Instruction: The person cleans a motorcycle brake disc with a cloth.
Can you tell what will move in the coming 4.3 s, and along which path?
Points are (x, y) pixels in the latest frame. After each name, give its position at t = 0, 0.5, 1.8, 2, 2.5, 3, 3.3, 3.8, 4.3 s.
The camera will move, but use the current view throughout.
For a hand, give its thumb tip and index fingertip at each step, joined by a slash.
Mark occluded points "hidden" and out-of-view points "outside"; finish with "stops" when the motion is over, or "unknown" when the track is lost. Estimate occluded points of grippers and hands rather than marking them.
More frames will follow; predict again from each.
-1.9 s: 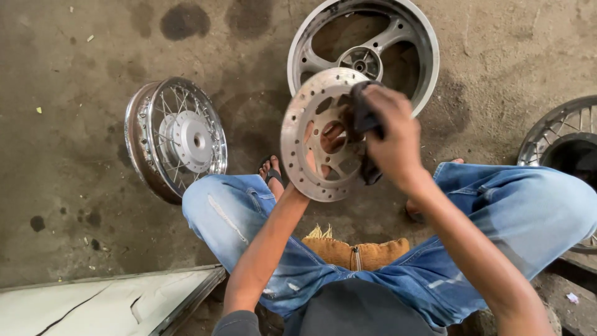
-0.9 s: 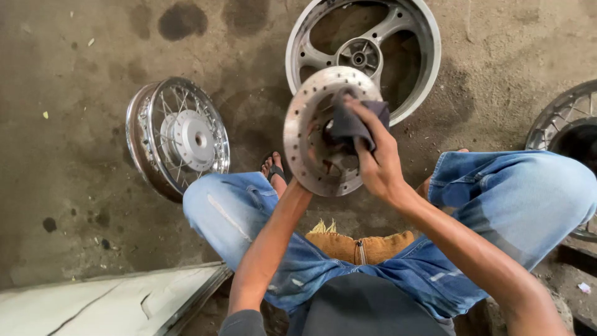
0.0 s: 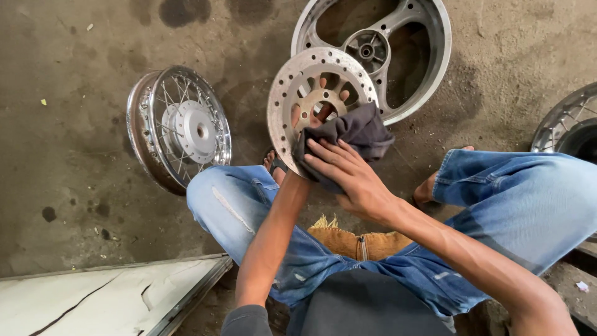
round metal brake disc: (323, 114) (324, 116) (386, 102) (356, 107) (334, 127) (316, 123) (308, 118) (319, 117) (316, 130)
dark grey cloth: (347, 140) (371, 136) (409, 145) (415, 146) (395, 151) (398, 132) (389, 130) (395, 128) (398, 122)
left hand: (301, 105)/(330, 85) (300, 104)/(328, 86) (297, 110)/(310, 101) (310, 116)/(325, 106) (307, 124)/(321, 111) (277, 145)/(292, 129) (265, 154)/(282, 134) (248, 162)/(268, 136) (267, 141)/(298, 103)
right hand: (341, 185)/(312, 153) (363, 157)/(348, 133) (461, 97)/(435, 92) (431, 99)/(403, 97) (396, 108)/(381, 113) (412, 101)/(400, 104) (386, 122)/(389, 109) (389, 109)/(381, 102) (391, 107)/(384, 99)

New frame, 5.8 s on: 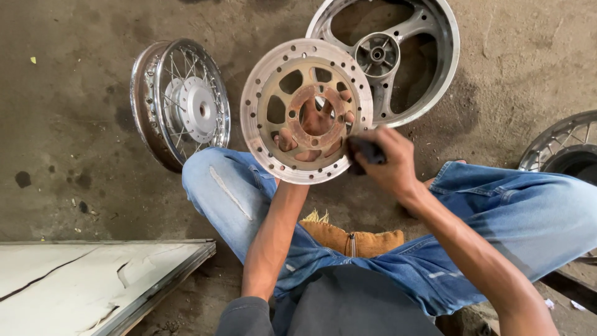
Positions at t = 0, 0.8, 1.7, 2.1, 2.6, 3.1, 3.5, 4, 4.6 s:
round metal brake disc: (309, 112) (310, 112) (311, 114) (314, 113) (308, 110) (308, 110) (308, 114) (311, 115) (326, 114)
dark grey cloth: (366, 152) (373, 144) (376, 131) (379, 136) (371, 147) (357, 170) (360, 165) (353, 175) (384, 152)
left hand: (283, 138)/(313, 91) (279, 135)/(312, 90) (279, 126)/(322, 87) (286, 122)/(325, 90) (278, 124)/(318, 86) (273, 128)/(316, 86) (272, 126)/(314, 86) (276, 121)/(319, 86) (285, 122)/(326, 91)
right hand: (354, 150)/(356, 133) (361, 142)/(364, 130) (368, 150)/(357, 134) (367, 149)/(362, 132) (363, 164)/(352, 146) (353, 177)/(343, 165) (352, 177)/(342, 159) (350, 178)/(344, 156) (366, 143)/(373, 133)

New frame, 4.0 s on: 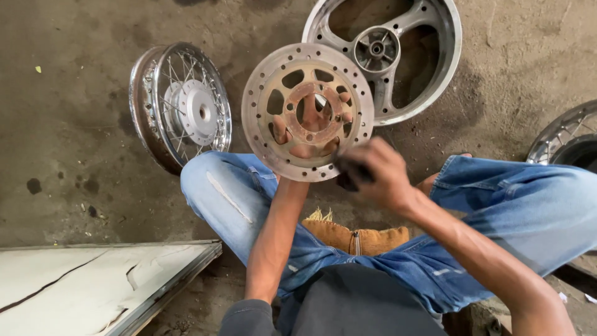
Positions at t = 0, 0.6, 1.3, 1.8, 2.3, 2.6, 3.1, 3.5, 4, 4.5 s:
round metal brake disc: (309, 112) (323, 111) (315, 114) (319, 112) (316, 114) (317, 113) (317, 112) (316, 112) stops
dark grey cloth: (353, 172) (384, 147) (364, 149) (369, 156) (364, 155) (381, 143) (373, 154) (370, 148) (374, 151) (368, 143)
left hand: (273, 119)/(316, 83) (282, 120)/(323, 87) (282, 124)/(318, 85) (283, 122)/(320, 84) (292, 123)/(330, 91) (293, 117)/(332, 88) (287, 113)/(330, 83) (286, 114)/(327, 84) (282, 113)/(322, 80) (281, 113)/(323, 80)
right hand: (350, 174)/(343, 152) (365, 139)/(372, 129) (354, 147)/(361, 134) (357, 153)/(361, 139) (355, 157)/(350, 142) (379, 152)/(369, 131) (378, 160)/(368, 138) (369, 160)/(358, 140) (368, 160)/(356, 140) (372, 157)/(356, 136)

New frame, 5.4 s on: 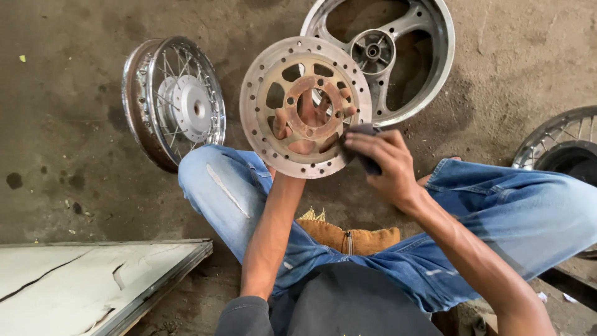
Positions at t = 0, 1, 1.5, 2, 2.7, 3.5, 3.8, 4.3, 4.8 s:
round metal brake disc: (308, 107) (305, 109) (299, 107) (296, 112) (297, 108) (310, 114) (302, 113) (316, 113) (315, 114)
dark grey cloth: (363, 149) (369, 149) (362, 160) (359, 153) (358, 143) (362, 147) (347, 163) (361, 147) (354, 159)
left hand: (278, 111)/(319, 79) (277, 115)/(315, 77) (269, 121)/(307, 78) (269, 126)/(304, 85) (273, 128)/(300, 82) (276, 129)/(305, 86) (280, 133)/(306, 88) (279, 130)/(310, 89) (261, 171)/(288, 141)
right hand: (368, 164)/(348, 142) (358, 154)/(352, 142) (353, 173)/(341, 155) (351, 168)/(344, 146) (351, 161)/(343, 136) (345, 140)/(349, 124) (339, 158)/(337, 143) (346, 150)/(340, 130) (349, 151)/(341, 134)

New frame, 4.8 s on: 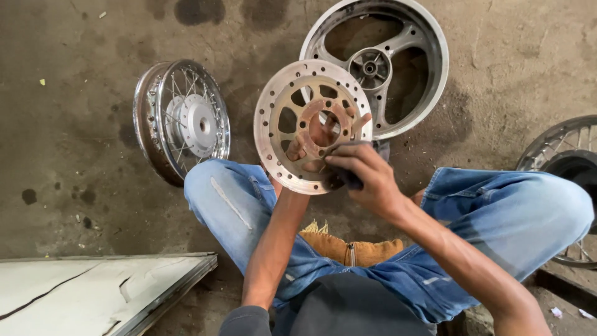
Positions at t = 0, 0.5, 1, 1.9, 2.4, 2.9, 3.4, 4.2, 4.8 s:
round metal brake disc: (314, 127) (316, 127) (315, 129) (328, 120) (338, 115) (327, 108) (319, 106) stops
dark grey cloth: (353, 169) (354, 169) (380, 151) (376, 179) (392, 167) (405, 147) (367, 155) (362, 150) (369, 140)
left hand: (263, 183)/(289, 153) (249, 188)/(280, 161) (240, 185)/(273, 162) (263, 118)/(313, 99) (288, 123)/(296, 115) (275, 118)/(282, 112) (270, 120)/(284, 118) (276, 121)/(291, 122) (270, 121)/(287, 115)
right hand: (347, 162)/(339, 145) (345, 162)/(339, 146) (379, 131)/(380, 117) (376, 143)/(368, 130) (385, 134)/(379, 121) (417, 117)/(419, 108) (365, 161)/(362, 140) (368, 159)/(354, 141) (365, 149)/(359, 129)

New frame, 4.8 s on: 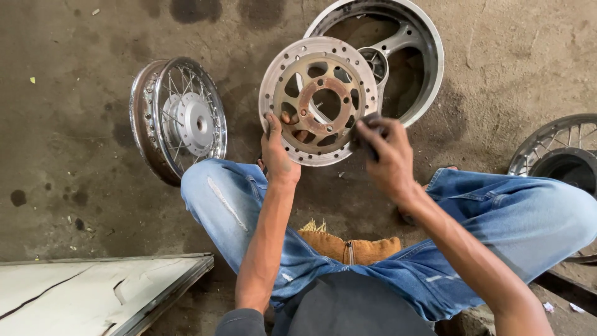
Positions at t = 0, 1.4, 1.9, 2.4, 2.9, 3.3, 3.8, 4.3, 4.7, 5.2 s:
round metal brake disc: (320, 102) (342, 115) (346, 133) (359, 137) (354, 132) (353, 132) (355, 138) (357, 147) (357, 148) (362, 146)
dark grey cloth: (368, 136) (402, 127) (406, 126) (425, 115) (409, 117) (402, 121) (405, 124) (398, 123) (394, 121) (398, 114)
left hand: (268, 116)/(285, 110) (294, 109)/(307, 105) (317, 112)/(317, 112) (320, 107)/(333, 122) (313, 111)/(325, 124) (312, 112)/(326, 126) (316, 113)/(328, 129) (323, 122)/(333, 138) (327, 122)/(337, 139) (331, 123)/(340, 138)
right hand: (363, 145)/(358, 124) (402, 109)/(399, 95) (397, 112)/(397, 102) (416, 99)/(415, 90) (404, 111)/(411, 100) (397, 119)/(400, 103) (400, 126)/(397, 105) (390, 129)/(384, 106) (385, 132)/(379, 108) (384, 114)/(385, 100)

